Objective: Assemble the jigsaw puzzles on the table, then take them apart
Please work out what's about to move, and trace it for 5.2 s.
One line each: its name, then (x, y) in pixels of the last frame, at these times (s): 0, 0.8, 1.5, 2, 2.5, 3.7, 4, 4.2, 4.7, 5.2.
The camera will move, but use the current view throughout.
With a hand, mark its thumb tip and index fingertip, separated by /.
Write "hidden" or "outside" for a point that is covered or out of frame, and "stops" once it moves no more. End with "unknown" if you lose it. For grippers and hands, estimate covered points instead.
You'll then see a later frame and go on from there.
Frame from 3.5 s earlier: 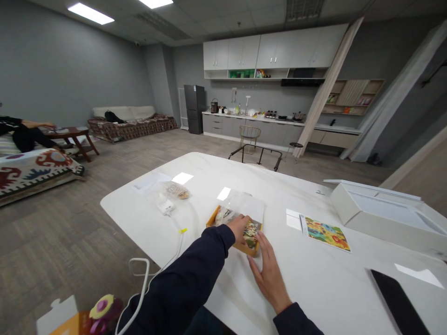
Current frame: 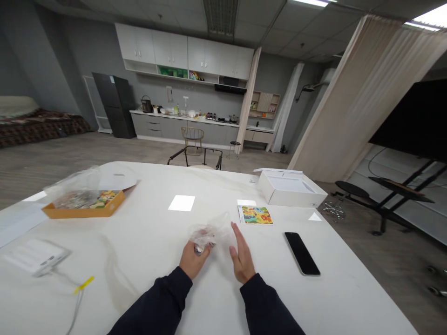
clear plastic bag: (210, 236) (200, 231) (189, 227) (188, 229) (187, 229) (188, 229) (188, 229) (189, 229) (189, 228) (206, 237)
colorful picture card: (255, 215) (273, 212) stops
pile of puzzle pieces: (202, 242) (194, 237) (186, 231) (186, 231) (185, 232) (186, 232) (187, 232) (187, 231) (187, 231) (207, 243)
left hand: (210, 244)/(207, 233) (202, 241)/(201, 232) (196, 234)/(194, 228) (196, 234)/(193, 227) (196, 234)/(192, 227) (197, 234)/(194, 226) (196, 235)/(194, 226) (196, 235)/(194, 226) (198, 235)/(193, 227) (206, 244)/(204, 233)
right hand: (231, 245)/(233, 226) (260, 217)/(262, 211) (301, 258)/(302, 248) (316, 260)/(317, 255) (318, 254)/(315, 254) (303, 257)/(315, 246) unknown

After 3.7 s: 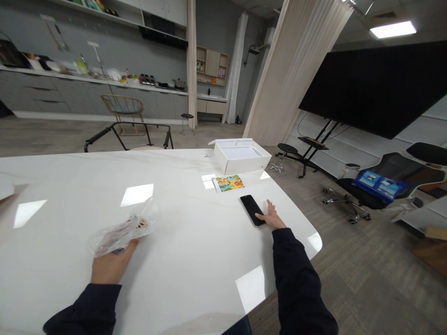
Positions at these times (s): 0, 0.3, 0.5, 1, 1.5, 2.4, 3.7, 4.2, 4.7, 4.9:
clear plastic bag: (122, 234) (124, 233) (125, 232) (125, 231) (152, 233) (152, 230) (161, 214) (16, 207) (38, 223) (21, 218)
pile of puzzle pieces: (121, 237) (122, 236) (124, 236) (124, 235) (155, 239) (154, 235) (164, 222) (155, 222) stops
left hand: (139, 234)/(134, 226) (138, 236)/(135, 226) (138, 235)/(135, 225) (141, 234)/(134, 227) (152, 241)/(151, 229) (153, 235)/(145, 224) (141, 200)/(146, 210) outside (21, 254)/(13, 233) (59, 242)/(54, 222)

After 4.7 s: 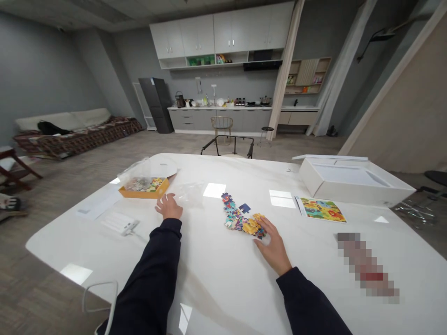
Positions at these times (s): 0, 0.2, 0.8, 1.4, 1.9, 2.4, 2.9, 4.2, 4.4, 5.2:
clear plastic bag: (187, 193) (184, 188) (183, 187) (181, 187) (173, 188) stops
pile of puzzle pieces: (242, 221) (242, 220) (243, 220) (243, 220) (243, 220) (243, 220) (242, 214) (249, 208) stops
left hand: (180, 207)/(180, 194) (193, 207)/(193, 194) (180, 201)/(182, 198) (186, 204)/(186, 198) (187, 203)/(186, 198) (188, 202)/(189, 198) (246, 230)/(246, 218) (245, 209)/(246, 203) stops
right hand: (258, 238)/(257, 220) (263, 243)/(255, 221) (269, 240)/(263, 221) (273, 240)/(273, 225) (270, 238)/(272, 225) (270, 237)/(272, 224) (254, 228)/(248, 215) (284, 207)/(285, 199) (273, 210)/(265, 199) (280, 199)/(283, 197)

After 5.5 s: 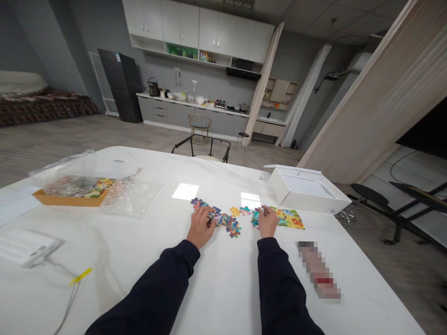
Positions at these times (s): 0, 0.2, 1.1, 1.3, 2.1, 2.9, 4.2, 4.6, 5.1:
purple corner puzzle piece: hidden hidden hidden hidden hidden hidden (207, 220) (209, 245) (214, 231)
left hand: (213, 219)/(216, 213) (213, 219)/(215, 213) (212, 218)/(215, 212) (212, 218)/(215, 212) (190, 212)/(197, 199) (196, 209)/(202, 206) (203, 218)/(211, 214) (203, 253)/(214, 251) (210, 234)/(218, 232)
right hand: (260, 207)/(260, 208) (261, 207)/(262, 208) (257, 204)/(254, 205) (256, 208)/(257, 210) (255, 235)/(248, 227) (230, 247)/(224, 234) (233, 231)/(228, 224) (231, 231)/(225, 224) (223, 233)/(219, 223)

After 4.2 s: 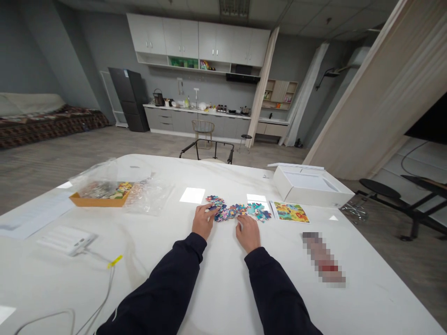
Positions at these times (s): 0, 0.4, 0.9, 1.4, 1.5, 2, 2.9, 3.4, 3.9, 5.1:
purple corner puzzle piece: (216, 215) (219, 237) (223, 224) (221, 250) (221, 248) (227, 239) (227, 238) (213, 229) (209, 229) (210, 231)
blue and red puzzle piece: hidden hidden hidden hidden hidden hidden (207, 201) (203, 243) (199, 259) (205, 242)
left hand: (213, 213)/(219, 209) (214, 244)/(224, 242) (219, 227)/(226, 225) (220, 258)/(219, 241) (219, 255)/(221, 243) (213, 224)/(212, 219) (207, 201)/(208, 199) (194, 248)/(194, 244) (191, 267)/(194, 254) (203, 246)/(205, 235)
right hand: (240, 224)/(235, 218) (238, 224)/(232, 218) (231, 226)/(227, 217) (227, 259)/(224, 238) (224, 258)/(221, 238) (231, 248)/(227, 236) (231, 243)/(229, 234) (215, 235)/(215, 227) (215, 244)/(213, 234) (213, 241)/(209, 228)

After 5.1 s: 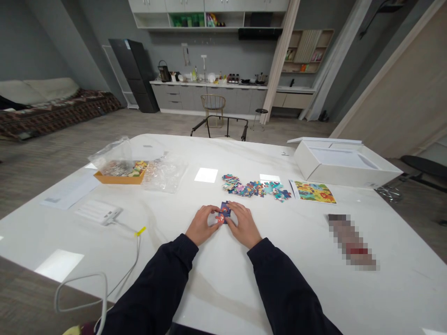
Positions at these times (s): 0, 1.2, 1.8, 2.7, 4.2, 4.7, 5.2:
teal and coral puzzle piece: hidden hidden hidden (237, 190) (223, 232) stops
left hand: (219, 222)/(221, 212) (223, 222)/(228, 217) (218, 192)/(219, 186) (232, 194)/(231, 185) (218, 221)/(221, 213) (226, 180)/(224, 174) (227, 186)/(224, 180)
right hand: (229, 218)/(225, 206) (228, 219)/(224, 210) (231, 215)/(232, 199) (246, 203)/(246, 196) (230, 219)/(224, 211) (233, 215)/(228, 206) (236, 212)/(231, 205)

